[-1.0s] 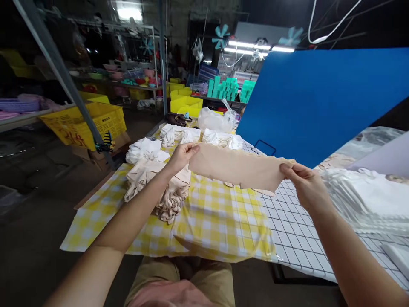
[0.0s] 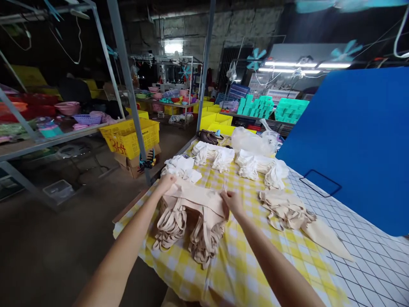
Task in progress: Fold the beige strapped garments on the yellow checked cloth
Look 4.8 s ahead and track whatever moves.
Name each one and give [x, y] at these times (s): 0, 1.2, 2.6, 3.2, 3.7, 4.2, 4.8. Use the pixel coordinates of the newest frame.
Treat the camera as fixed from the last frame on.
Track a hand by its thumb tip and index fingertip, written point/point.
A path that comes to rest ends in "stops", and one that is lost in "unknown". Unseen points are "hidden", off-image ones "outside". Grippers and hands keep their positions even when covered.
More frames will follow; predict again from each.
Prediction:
beige strapped camisole: hidden [281, 206] [290, 254] [300, 266] [276, 263] [275, 271] [279, 259]
right hand: [222, 189]/[226, 199] [270, 197]/[270, 203] [335, 243]/[325, 240] [312, 234]/[316, 240] [301, 264]/[284, 252] [280, 245]/[278, 243] [302, 269]/[295, 275]

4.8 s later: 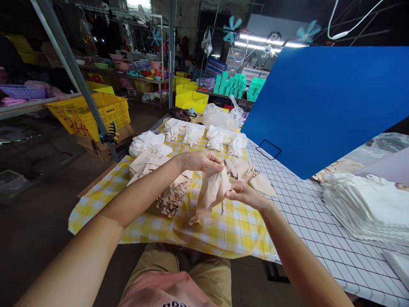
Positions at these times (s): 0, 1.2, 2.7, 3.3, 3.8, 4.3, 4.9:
beige strapped camisole: [213, 189] [245, 242] [218, 205] [221, 204] stops
left hand: [226, 172]/[221, 175] [194, 191]/[187, 190] [246, 234]/[247, 219] [250, 239]/[249, 220] unknown
right hand: [226, 193]/[225, 200] [297, 238]/[303, 240] [245, 260]/[242, 260] [274, 290]/[265, 286] [281, 258]/[273, 255] [272, 228]/[267, 237] [247, 229]/[244, 229]

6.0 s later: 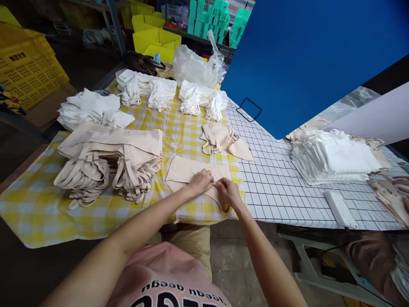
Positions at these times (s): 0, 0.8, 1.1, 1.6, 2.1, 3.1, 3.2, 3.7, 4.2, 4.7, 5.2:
left hand: [212, 183]/[212, 185] [213, 182]/[210, 184] [210, 187]/[212, 186] [197, 188]/[206, 181] [179, 207]/[185, 192] [181, 210]/[186, 192] [181, 210]/[185, 192] [181, 209]/[186, 191] [183, 195]/[187, 192] [180, 193]/[179, 199] [186, 185]/[187, 183]
right hand: [218, 183]/[217, 186] [215, 181]/[214, 184] [221, 188]/[223, 189] [224, 230]/[226, 224] [173, 231]/[170, 242] [178, 245]/[176, 236] [186, 246]/[181, 238] [198, 199]/[195, 202] [189, 190]/[191, 199] [184, 197]/[182, 196] [196, 183]/[195, 186]

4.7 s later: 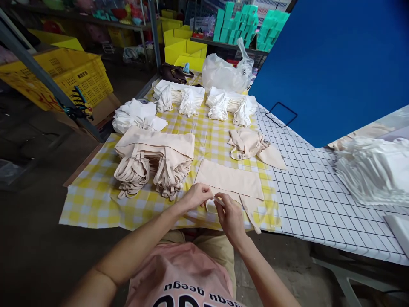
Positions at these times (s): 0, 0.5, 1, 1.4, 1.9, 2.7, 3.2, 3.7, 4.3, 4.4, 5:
beige strapped camisole: [229, 181] [229, 179] [230, 177] [230, 177] [230, 177] [229, 180] [230, 181] [228, 181] [249, 159] [259, 154] [231, 202]
left hand: [213, 196]/[211, 201] [215, 188]/[216, 186] [218, 183]/[218, 184] [218, 182]/[217, 183] [217, 182]/[217, 183] [207, 185]/[213, 183] [206, 165]/[200, 161] [205, 166]/[202, 160] [218, 149]/[215, 149] [219, 144]/[216, 144] [194, 202]/[203, 203]
right hand: [217, 200]/[213, 199] [226, 187]/[224, 191] [223, 184]/[222, 187] [223, 184]/[221, 186] [222, 182]/[219, 185] [219, 227]/[220, 214] [257, 179]/[260, 181] [255, 178]/[257, 180] [277, 166]/[277, 168] [289, 168]/[289, 167] [268, 227]/[258, 223]

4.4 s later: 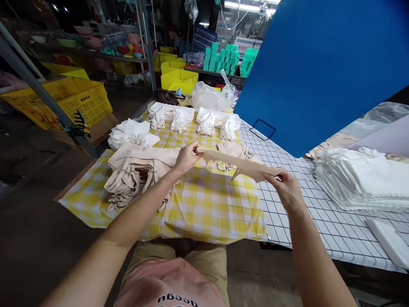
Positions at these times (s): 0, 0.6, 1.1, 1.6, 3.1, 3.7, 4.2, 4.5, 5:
beige strapped camisole: [235, 164] [217, 211] [225, 190] [177, 131] [144, 155] stops
beige strapped camisole: [230, 149] [230, 149] [230, 149] [230, 149] [229, 150] [204, 188] [203, 184] [202, 182] [219, 190]
left hand: [202, 156]/[199, 156] [182, 212]/[190, 213] [183, 168]/[185, 173] [123, 104]/[135, 112] [147, 149]/[147, 142] [201, 183]/[201, 184] unknown
right hand: [262, 174]/[263, 175] [253, 235]/[245, 231] [270, 188]/[266, 190] [229, 112]/[229, 125] [227, 155]/[228, 155] [200, 206]/[195, 207] [224, 189]/[223, 188] [209, 185]/[208, 184] [251, 178]/[249, 178]

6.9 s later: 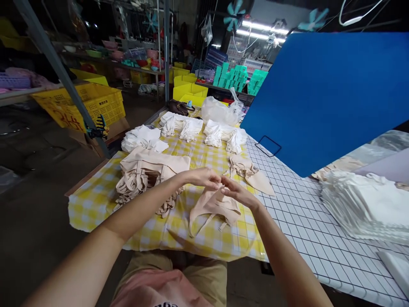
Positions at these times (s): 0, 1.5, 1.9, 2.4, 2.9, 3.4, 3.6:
beige strapped camisole: [215, 206] [244, 224] [222, 209] [220, 204] stops
left hand: [217, 189]/[212, 189] [202, 179]/[199, 180] [199, 187]/[206, 185] [206, 204]/[210, 193] [205, 209]/[209, 196] [238, 235]/[242, 220] [249, 250]/[251, 231]
right hand: [223, 191]/[216, 181] [306, 224]/[304, 223] [246, 202]/[247, 205] [236, 208]/[234, 197] [245, 211]/[245, 203] [252, 263]/[254, 264] [237, 256]/[235, 260]

